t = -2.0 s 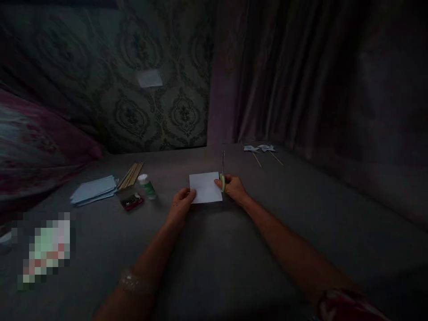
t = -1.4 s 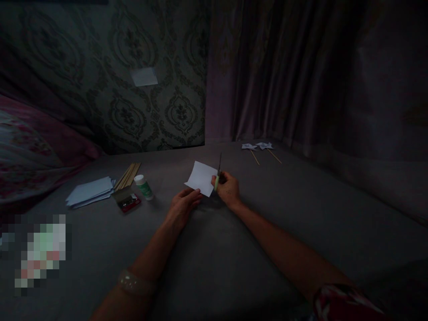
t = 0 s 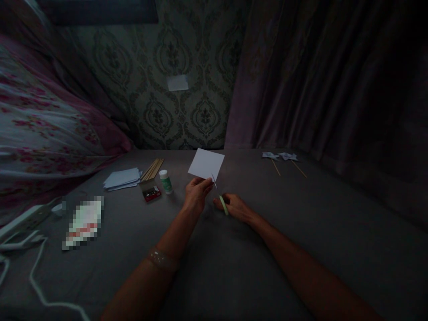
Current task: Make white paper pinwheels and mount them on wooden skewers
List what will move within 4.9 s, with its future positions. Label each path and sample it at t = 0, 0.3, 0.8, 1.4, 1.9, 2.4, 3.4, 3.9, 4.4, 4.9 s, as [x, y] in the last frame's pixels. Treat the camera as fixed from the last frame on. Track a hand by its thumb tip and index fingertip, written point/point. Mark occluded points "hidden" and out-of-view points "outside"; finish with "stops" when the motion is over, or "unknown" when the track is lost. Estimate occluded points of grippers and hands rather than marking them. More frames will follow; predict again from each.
white paper square: [206, 165] [205, 164] [205, 165] [206, 165] [204, 164] [210, 167] [208, 168] [209, 168] [199, 170] [215, 180]
green-handled scissors: [221, 196] [221, 196] [220, 196] [220, 195] [220, 195] [221, 195] [221, 195] [221, 195] [236, 182] [242, 179]
left hand: [215, 179]/[207, 181] [213, 179]/[207, 180] [213, 180]/[207, 180] [213, 180]/[206, 180] [213, 180]/[207, 178] [217, 184]/[211, 180] [213, 183]/[208, 182] [210, 181]/[206, 182] [203, 181]/[197, 185] [211, 187]/[209, 183]
right hand: [212, 202]/[221, 208] [213, 202]/[222, 210] [212, 201]/[222, 210] [212, 200]/[221, 209] [213, 200]/[222, 209] [214, 200]/[223, 208] [214, 199]/[223, 208] [213, 200]/[222, 208] [226, 187]/[229, 192] [231, 181]/[233, 185]

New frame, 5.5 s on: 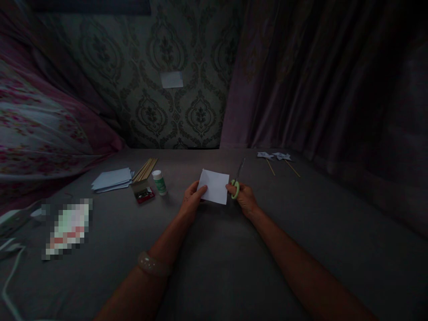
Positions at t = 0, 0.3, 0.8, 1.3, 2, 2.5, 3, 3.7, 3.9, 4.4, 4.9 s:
white paper square: [213, 186] [216, 182] [218, 175] [200, 165] [201, 167] [201, 168] [201, 168] [198, 167] [200, 166] [207, 168] [206, 168]
green-handled scissors: [237, 180] [238, 179] [241, 180] [225, 190] [214, 201] [215, 200] [214, 199] [216, 198] stops
left hand: [209, 186]/[207, 183] [208, 183]/[206, 184] [219, 190]/[215, 193] [206, 181]/[201, 184] [206, 183]/[203, 185] [207, 184]/[204, 186] [207, 184]/[204, 186] [206, 182]/[203, 185] [206, 182]/[203, 186] [212, 186]/[208, 190] [212, 186]/[208, 188]
right hand: [226, 186]/[228, 188] [227, 185]/[230, 188] [228, 182]/[231, 186] [215, 191]/[219, 202] [205, 206]/[213, 218] [206, 205]/[214, 218] [206, 205]/[216, 217] [206, 204]/[217, 215] [206, 204]/[216, 215] [208, 201]/[217, 213] [208, 201]/[218, 213]

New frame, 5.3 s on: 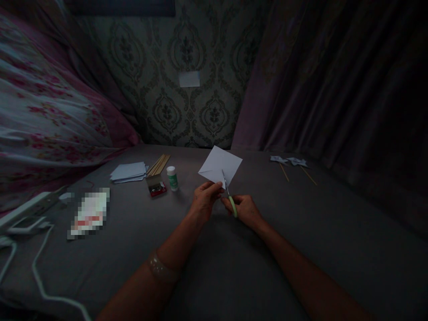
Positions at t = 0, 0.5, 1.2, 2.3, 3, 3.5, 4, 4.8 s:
white paper square: [221, 166] [221, 166] [211, 167] [230, 185] [231, 178] [228, 175] [210, 164] [212, 168]
green-handled scissors: [229, 195] [229, 195] [245, 185] [258, 179] [257, 180] [257, 180] [233, 192] [227, 201]
left hand: [224, 184]/[220, 187] [220, 181]/[217, 185] [214, 179]/[208, 184] [219, 189]/[217, 188] [218, 180]/[214, 184] [232, 190]/[227, 191] [216, 179]/[212, 182] [219, 180]/[214, 184]
right hand: [220, 201]/[229, 212] [220, 200]/[229, 212] [231, 188]/[235, 197] [245, 184]/[247, 188] [244, 183]/[244, 187] [242, 183]/[243, 186] [224, 194]/[230, 206] [217, 206]/[227, 217]

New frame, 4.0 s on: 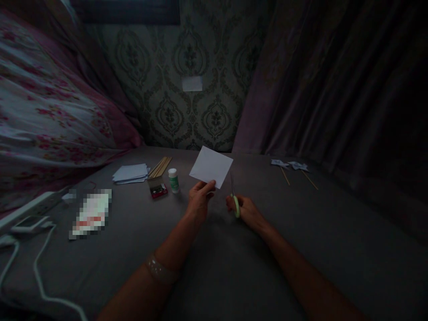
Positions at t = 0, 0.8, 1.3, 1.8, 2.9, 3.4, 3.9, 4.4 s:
white paper square: [211, 167] [213, 171] [213, 170] [213, 169] [219, 170] stops
green-handled scissors: [233, 195] [227, 204] [227, 204] [226, 203] [229, 200] stops
left hand: [217, 182]/[213, 185] [220, 183]/[215, 187] [220, 184]/[216, 188] [219, 183]/[215, 187] [224, 187]/[221, 189] [227, 188]/[222, 192] [226, 188]/[221, 191] [223, 187]/[218, 190]
right hand: [225, 197]/[230, 209] [218, 209]/[227, 220] [218, 209]/[228, 221] [217, 209]/[228, 221] [218, 206]/[229, 216] stops

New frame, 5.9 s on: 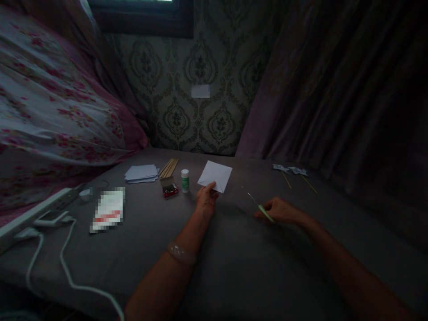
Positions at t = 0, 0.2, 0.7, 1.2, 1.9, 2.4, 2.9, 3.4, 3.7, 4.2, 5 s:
white paper square: [215, 177] [217, 176] [226, 181] [238, 192] [237, 200] [236, 202] stops
green-handled scissors: [261, 209] [279, 211] [286, 211] [288, 215] stops
green and white glue stick: [185, 181] [185, 181] [185, 181] [185, 181] [185, 181] [185, 181] [185, 181] [185, 181] [184, 181] [205, 179] [252, 185]
left hand: [217, 183]/[209, 187] [218, 183]/[211, 187] [226, 188]/[220, 189] [235, 194]/[232, 193] [231, 197]/[229, 194] [226, 200]/[226, 197] [219, 188]/[221, 187] [184, 178]/[175, 171] [187, 182]/[181, 175] [210, 180]/[205, 174] [238, 192]/[237, 186]
right hand: [255, 216]/[268, 221] [276, 223]/[287, 223] [284, 217]/[295, 215] [293, 225]/[299, 226] [243, 205]/[241, 204] [242, 212]/[236, 209] [242, 213]/[236, 209] [243, 213]/[238, 207] [242, 212]/[236, 206] [244, 206]/[239, 203] [255, 194]/[249, 194]

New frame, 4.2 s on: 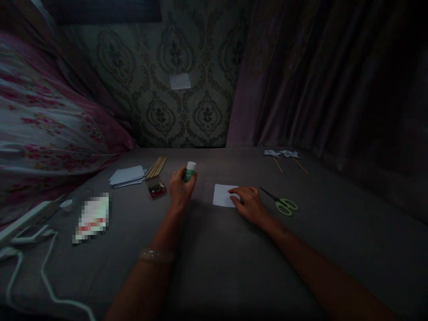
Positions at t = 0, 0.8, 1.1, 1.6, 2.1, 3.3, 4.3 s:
green and white glue stick: [189, 175] [236, 175] [247, 177] [232, 183] [227, 184] stops
left hand: [194, 175]/[189, 169] [223, 183]/[222, 177] [219, 200]/[223, 202] [221, 207]/[223, 208] [221, 208]/[223, 208] [221, 207]/[224, 207] [221, 207]/[227, 204]
right hand: [231, 196]/[227, 194] [239, 183]/[235, 184] [253, 177]/[253, 174] [230, 178]/[233, 178] [225, 180]/[226, 177] [223, 183]/[226, 178] [227, 185]/[226, 182]

